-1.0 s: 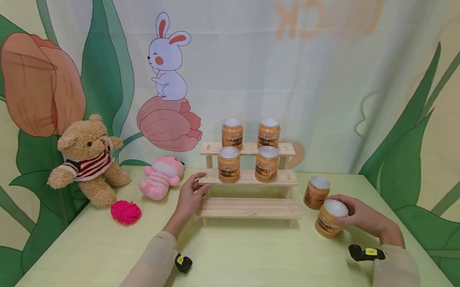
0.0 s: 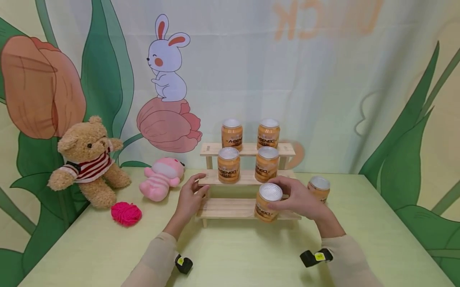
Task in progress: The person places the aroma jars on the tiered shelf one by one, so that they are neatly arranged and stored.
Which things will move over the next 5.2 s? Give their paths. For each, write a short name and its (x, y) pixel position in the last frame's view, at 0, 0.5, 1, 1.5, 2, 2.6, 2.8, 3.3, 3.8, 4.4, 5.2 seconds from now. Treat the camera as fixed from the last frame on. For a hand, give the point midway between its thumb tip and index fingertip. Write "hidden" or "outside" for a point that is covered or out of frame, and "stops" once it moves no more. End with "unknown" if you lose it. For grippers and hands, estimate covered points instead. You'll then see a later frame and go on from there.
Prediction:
orange aroma jar: (268, 203) (243, 197) (238, 197) stops
right hand: (264, 191) (238, 185) (234, 185) (234, 185) (256, 176) (301, 161) (310, 162) (315, 168) (311, 174) (311, 179) (318, 173)

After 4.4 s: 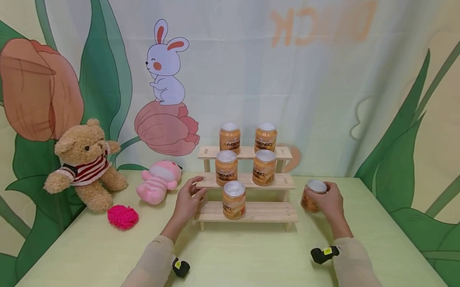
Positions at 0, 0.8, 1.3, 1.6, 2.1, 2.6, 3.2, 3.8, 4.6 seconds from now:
orange aroma jar: (313, 196) (320, 190) (323, 182) (315, 183) (293, 190) (277, 196) (270, 198) stops
right hand: (308, 182) (315, 176) (316, 168) (308, 169) (286, 176) (271, 183) (265, 186) (263, 187) (265, 182)

